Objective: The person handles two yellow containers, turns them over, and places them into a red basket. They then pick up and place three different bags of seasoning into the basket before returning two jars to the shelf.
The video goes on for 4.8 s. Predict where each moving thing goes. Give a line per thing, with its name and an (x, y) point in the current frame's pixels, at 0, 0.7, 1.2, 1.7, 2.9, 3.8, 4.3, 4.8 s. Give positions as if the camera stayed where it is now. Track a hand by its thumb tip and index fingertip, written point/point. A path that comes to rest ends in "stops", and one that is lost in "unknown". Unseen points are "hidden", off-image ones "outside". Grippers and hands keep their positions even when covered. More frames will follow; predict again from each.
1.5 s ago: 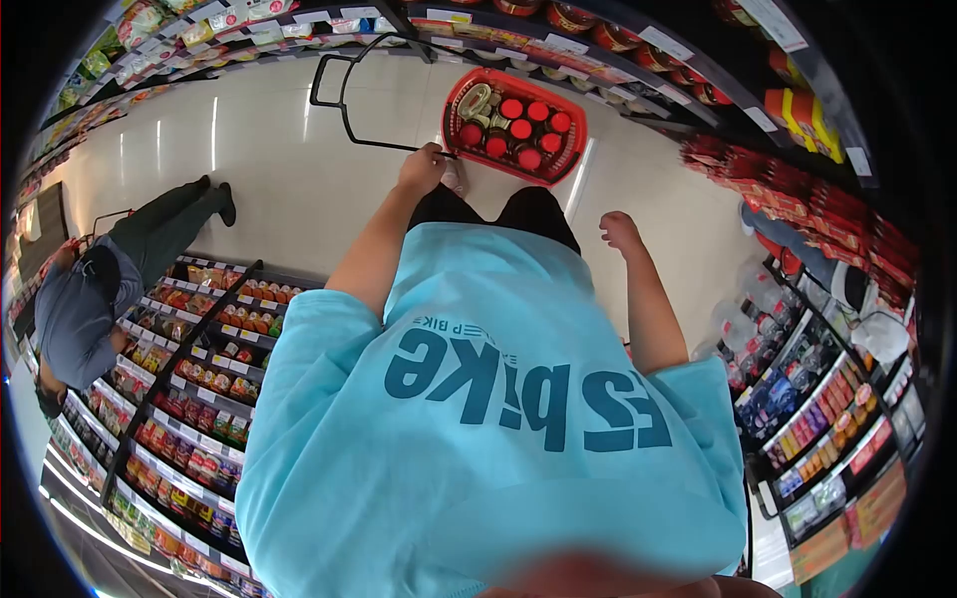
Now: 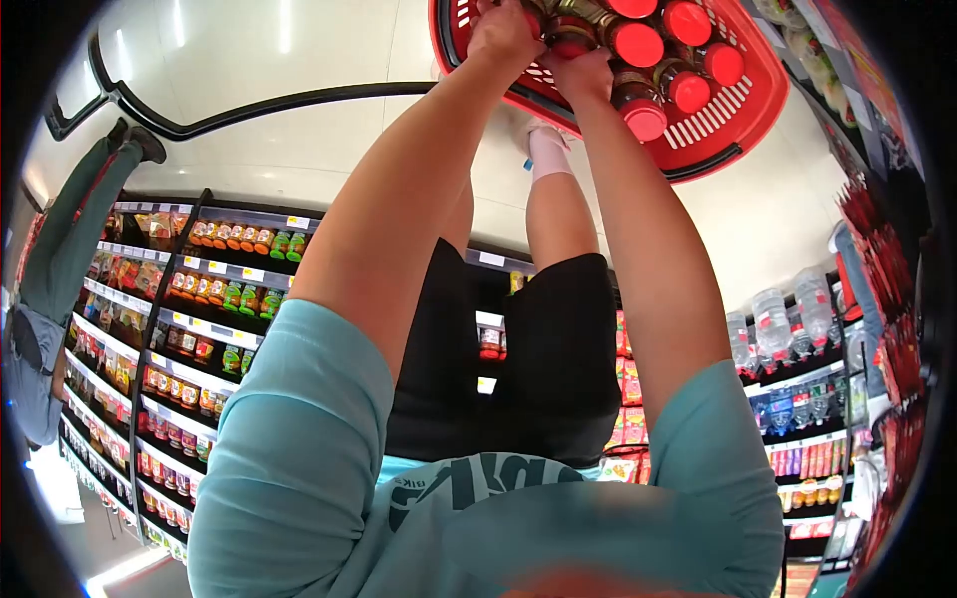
red-lidded sauce jar: (522, 19) (518, 23) (505, 44) (450, 96) hidden hidden hidden hidden
red-lidded sauce jar: (571, 36) (618, 103) (632, 43) (685, 111) outside hidden hidden hidden
left hand: (537, 45)/(508, 3) (590, 110)/(624, 59) (562, 70)/(547, 21) (354, 85)/(444, 33) unknown
right hand: (535, 53)/(600, 55) (577, 105)/(614, 73) (593, 43)/(655, 27) (651, 108)/(714, 87) outside unknown

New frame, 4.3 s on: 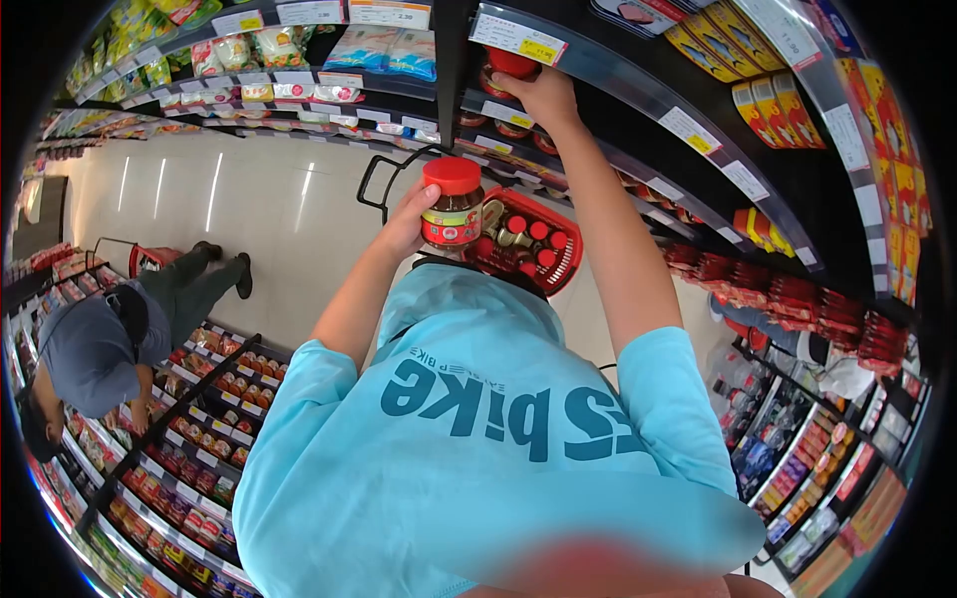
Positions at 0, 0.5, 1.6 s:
red-lidded sauce jar: (452, 202) (523, 182) (559, 83)
left hand: (433, 185)/(455, 171) (523, 185)/(519, 164) (477, 212)/(485, 191)
right hand: (495, 79)/(523, 56) (502, 214)/(525, 164) (532, 100)/(585, 72)

